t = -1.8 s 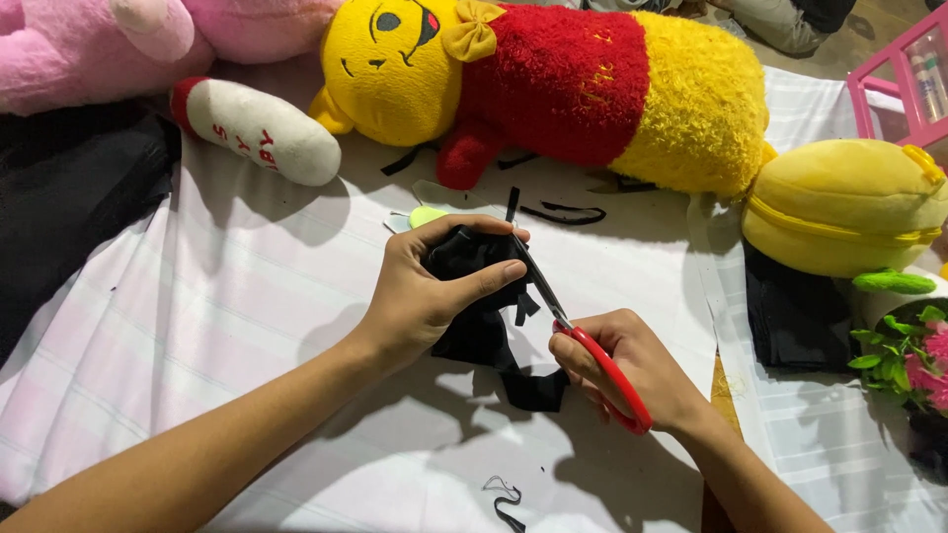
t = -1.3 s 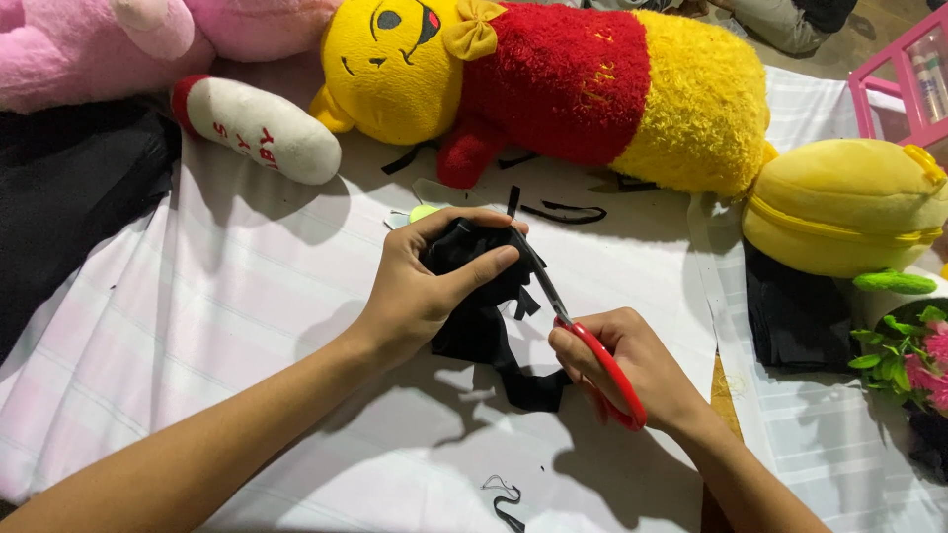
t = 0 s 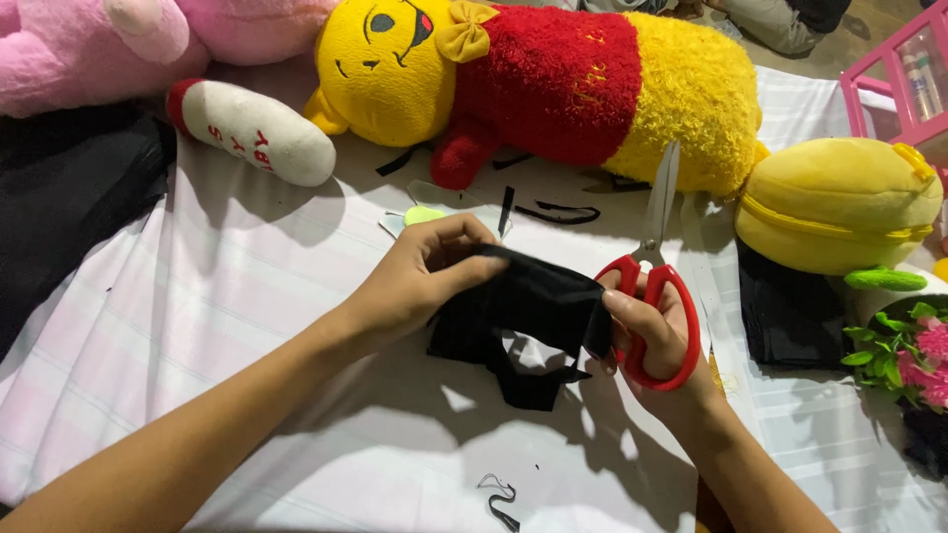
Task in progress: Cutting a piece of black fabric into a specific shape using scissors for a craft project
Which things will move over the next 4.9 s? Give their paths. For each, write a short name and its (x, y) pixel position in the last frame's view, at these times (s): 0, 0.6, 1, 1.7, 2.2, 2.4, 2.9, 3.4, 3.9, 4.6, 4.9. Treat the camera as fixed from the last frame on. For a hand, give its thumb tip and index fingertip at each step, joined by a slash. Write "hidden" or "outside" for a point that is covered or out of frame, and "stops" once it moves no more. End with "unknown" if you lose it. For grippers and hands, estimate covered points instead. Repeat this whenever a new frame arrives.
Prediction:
red-handled scissors: (649, 266) (590, 289) (591, 287) (589, 281) (577, 323) (577, 323) (574, 325) (577, 328) (575, 329) (570, 327) (586, 303)
piece of black fabric: (515, 308) (495, 318) (496, 317) (488, 311) (475, 298) (475, 298) (472, 301) (473, 303) (475, 303) (474, 302) (484, 304)
left hand: (501, 261)/(504, 259) (515, 295)/(520, 277) (522, 289)/(529, 265) (513, 282)/(515, 244) (494, 244)/(491, 214) (498, 251)/(492, 217) (500, 255)/(497, 218) (501, 259)/(499, 219) (501, 259)/(501, 221) (495, 251)/(495, 219) (498, 272)/(500, 213)
right hand: (603, 291)/(583, 296) (546, 325)/(541, 336) (545, 320)/(541, 327) (542, 309)/(548, 322) (554, 345)/(587, 381) (556, 346)/(593, 385) (555, 348)/(594, 389) (556, 345)/(598, 392) (549, 343)/(595, 396) (548, 338)/(592, 393) (563, 318)/(564, 355)

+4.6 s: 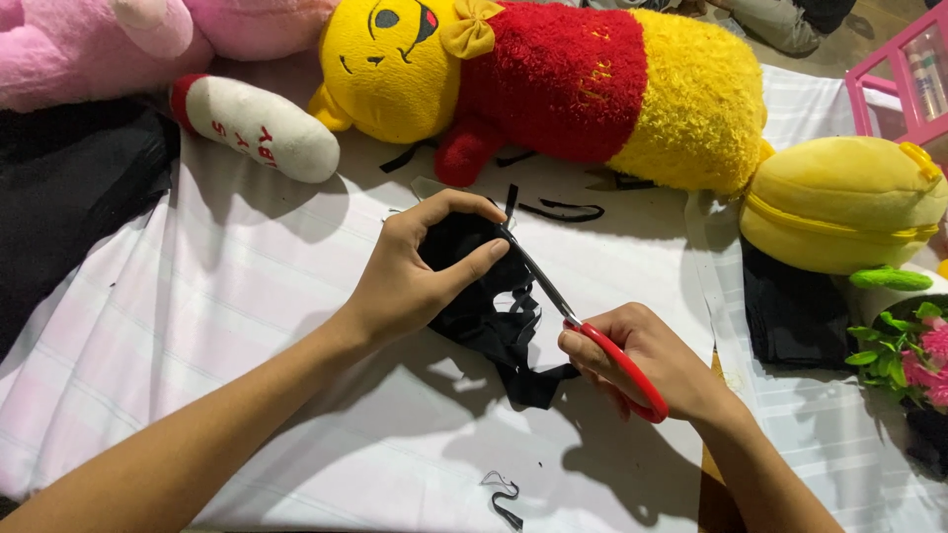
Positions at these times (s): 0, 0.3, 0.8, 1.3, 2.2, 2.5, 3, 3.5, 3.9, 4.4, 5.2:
red-handled scissors: (575, 324) (591, 300) (601, 289) (629, 267) (607, 274) (612, 271) (581, 322) (576, 318) stops
piece of black fabric: (478, 299) (488, 300) (503, 313) (515, 306) (515, 318) (505, 312) (478, 282) (474, 280) (474, 282) (478, 284) (483, 286)
left hand: (501, 248)/(500, 216) (503, 268)/(505, 209) (529, 321)/(540, 262) (499, 242)/(504, 260) (515, 299)/(544, 299) (523, 294)/(535, 273) (498, 234)/(488, 193) (496, 233)/(485, 188) (497, 236)/(486, 189) (509, 256)/(496, 192) (510, 259)/(500, 194)
right hand: (553, 335)/(596, 391) (567, 315)/(568, 353) (548, 319)/(548, 322) (600, 304)/(586, 322) (570, 306)/(566, 327) (570, 296)/(571, 322) (559, 346)/(577, 378) (550, 349)/(580, 373) (544, 345)/(579, 368) (547, 340)/(585, 363) (549, 330)/(590, 369)

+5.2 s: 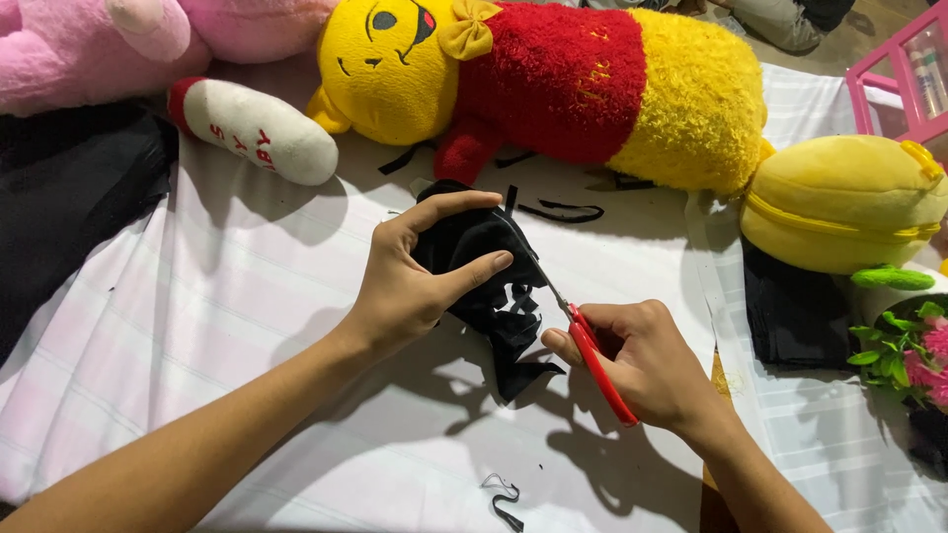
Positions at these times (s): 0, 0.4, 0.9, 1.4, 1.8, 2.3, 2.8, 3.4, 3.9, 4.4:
left hand: (508, 262)/(498, 196) (509, 262)/(498, 200) (508, 267)/(502, 204) (512, 275)/(506, 204) (514, 275)/(508, 203) (513, 262)/(509, 203) (518, 271)/(519, 210) (522, 279)/(522, 214) (523, 284)/(526, 220) (527, 287)/(527, 217)

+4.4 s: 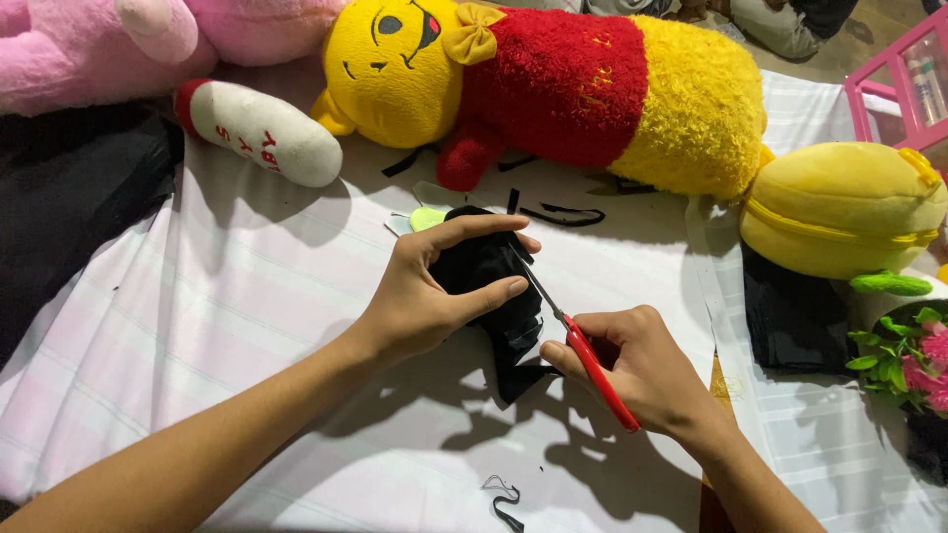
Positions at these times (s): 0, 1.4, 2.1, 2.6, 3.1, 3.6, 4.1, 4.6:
red-handled scissors: (567, 323) (567, 323) (567, 323) (605, 290) (604, 292) (649, 267) (656, 266) (660, 266)
piece of black fabric: (496, 305) (495, 298) (495, 298) (506, 301) (523, 328) (524, 287) (531, 299) (541, 305)
left hand: (530, 290)/(530, 221) (532, 302)/(536, 223) (534, 304)/(537, 222) (521, 310)/(522, 203) (539, 373)/(558, 245) (500, 257)/(490, 192) (521, 294)/(494, 200) (527, 279)/(516, 262)
right hand: (544, 347)/(583, 381) (543, 336)/(585, 381) (545, 336)/(584, 380) (576, 300)/(561, 324) (554, 326)/(556, 333) (598, 281)/(596, 293) (604, 276)/(591, 285) (618, 281)/(600, 277)

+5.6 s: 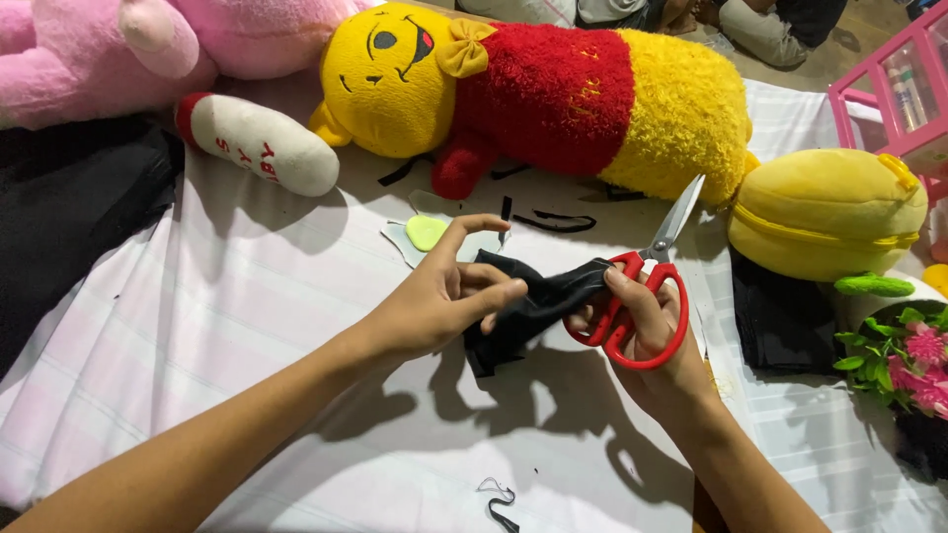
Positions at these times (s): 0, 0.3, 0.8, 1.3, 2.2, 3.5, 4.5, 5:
red-handled scissors: (647, 271) (649, 269) (646, 270) (631, 276) (617, 276) (573, 332) stops
piece of black fabric: (527, 308) (531, 309) (533, 307) (513, 301) (494, 302) (485, 287) stops
left hand: (517, 289)/(509, 233) (525, 317)/(523, 231) (530, 321)/(521, 214) (503, 274)/(489, 185) (503, 267)/(523, 240) (508, 280)/(504, 231) (510, 286)/(508, 234) (515, 295)/(513, 237)
right hand: (609, 272)/(592, 280) (616, 271)/(594, 274) (618, 281)/(588, 284) (600, 293)/(572, 284) (574, 303)/(558, 298) (552, 354)/(586, 392) (548, 345)/(589, 393) (548, 345)/(580, 392)

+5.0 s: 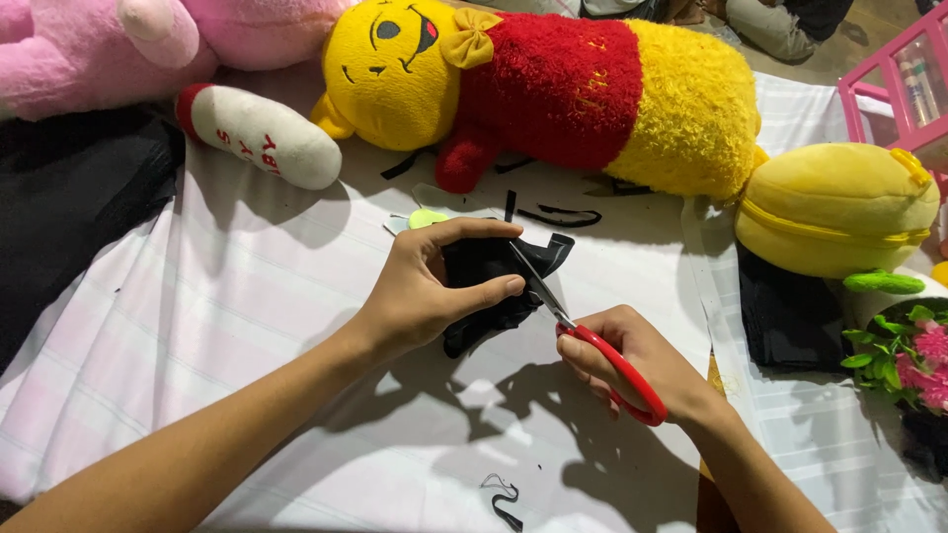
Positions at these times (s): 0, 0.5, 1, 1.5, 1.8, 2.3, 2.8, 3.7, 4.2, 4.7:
left hand: (519, 290)/(518, 231) (520, 291)/(518, 230) (522, 288)/(518, 220) (523, 292)/(518, 219) (525, 296)/(521, 220) (523, 299)/(521, 224) (514, 272)/(513, 217) (523, 304)/(530, 243) (522, 305)/(529, 244) (503, 250)/(512, 217)

